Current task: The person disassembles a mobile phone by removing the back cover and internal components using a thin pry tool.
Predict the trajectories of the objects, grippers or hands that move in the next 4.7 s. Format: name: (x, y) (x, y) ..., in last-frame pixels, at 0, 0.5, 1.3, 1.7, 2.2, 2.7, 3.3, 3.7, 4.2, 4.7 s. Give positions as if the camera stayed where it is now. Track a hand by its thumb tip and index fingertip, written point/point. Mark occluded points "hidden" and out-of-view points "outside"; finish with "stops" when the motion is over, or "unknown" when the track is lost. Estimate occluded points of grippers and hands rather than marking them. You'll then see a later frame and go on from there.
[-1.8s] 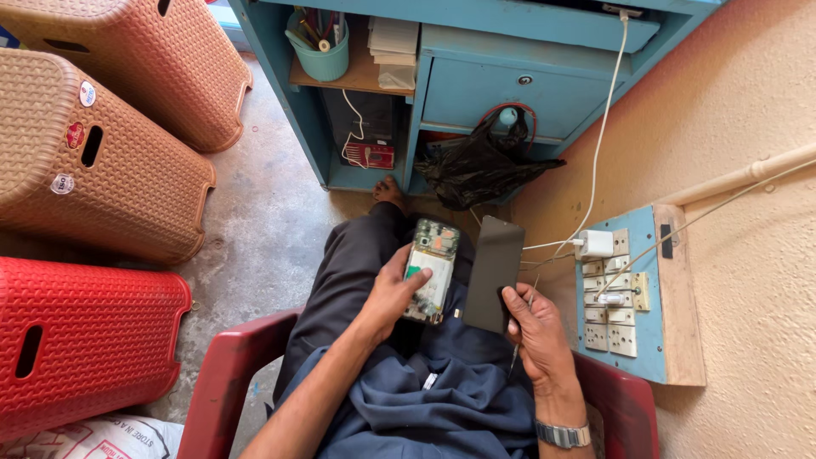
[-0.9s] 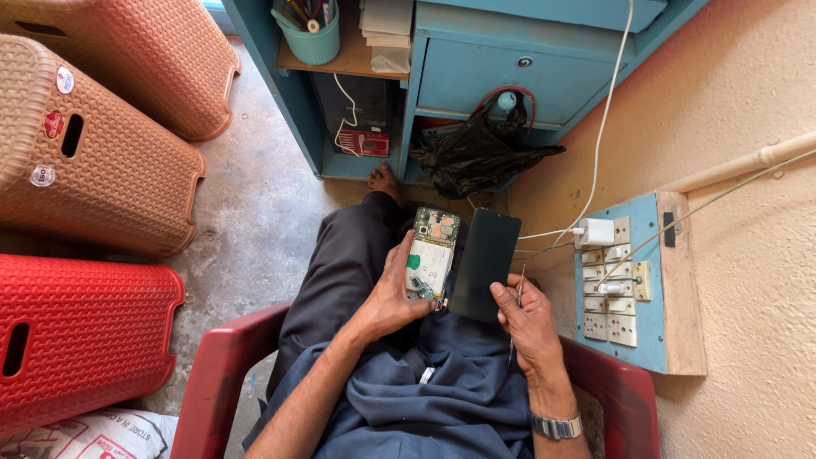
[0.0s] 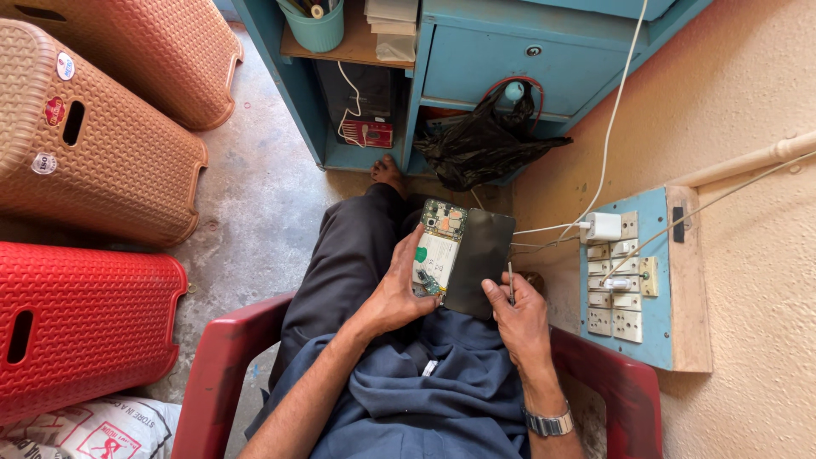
left hand: (435, 300)/(419, 224) (436, 296)/(421, 224) (434, 293)/(419, 219) (436, 293)/(413, 219) (437, 299)/(411, 221) (450, 237)/(421, 218) stops

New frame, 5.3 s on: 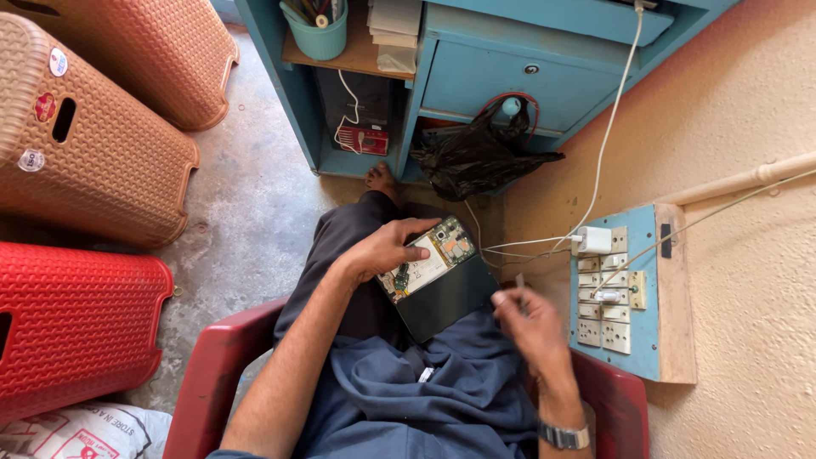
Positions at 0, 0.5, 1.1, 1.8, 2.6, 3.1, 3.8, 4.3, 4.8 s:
thin metal pry tool: (522, 303) (491, 233) stops
left hand: (431, 257)/(441, 221) (426, 256)/(418, 233) (427, 258)/(415, 250) stops
right hand: (497, 295)/(493, 299) (463, 239)/(462, 232) stops

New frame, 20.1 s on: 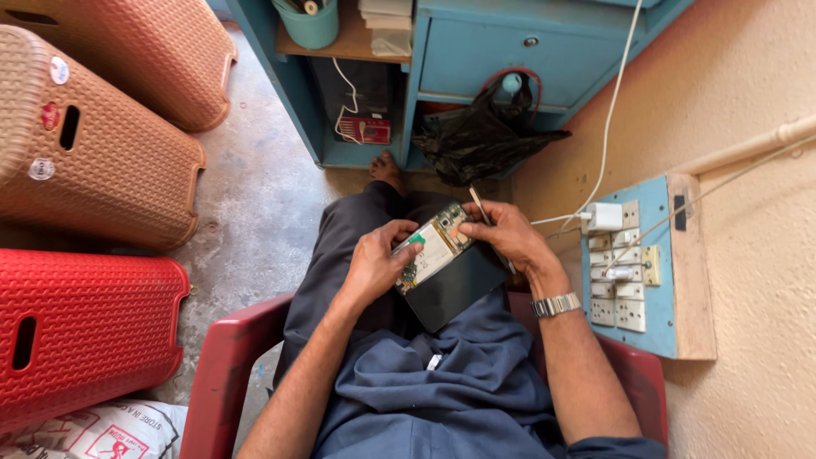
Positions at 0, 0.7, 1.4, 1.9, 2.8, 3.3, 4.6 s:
opened phone body with exposed circuit board: (430, 249) (434, 250) (417, 242) stops
flat black phone panel: (455, 287) (459, 285) (464, 248) (460, 251) stops
thin metal pry tool: (491, 227) (521, 258) (512, 212) (506, 210) (520, 229) (507, 244) (517, 240)
left hand: (421, 244)/(414, 224) (429, 256)/(424, 237) (418, 245)/(416, 227) stops
right hand: (463, 228)/(457, 214) (497, 261)/(493, 247) (487, 205)/(484, 187) (478, 203)/(477, 186) (500, 212)/(493, 210) (481, 237)/(481, 226) (571, 213)/(531, 214)

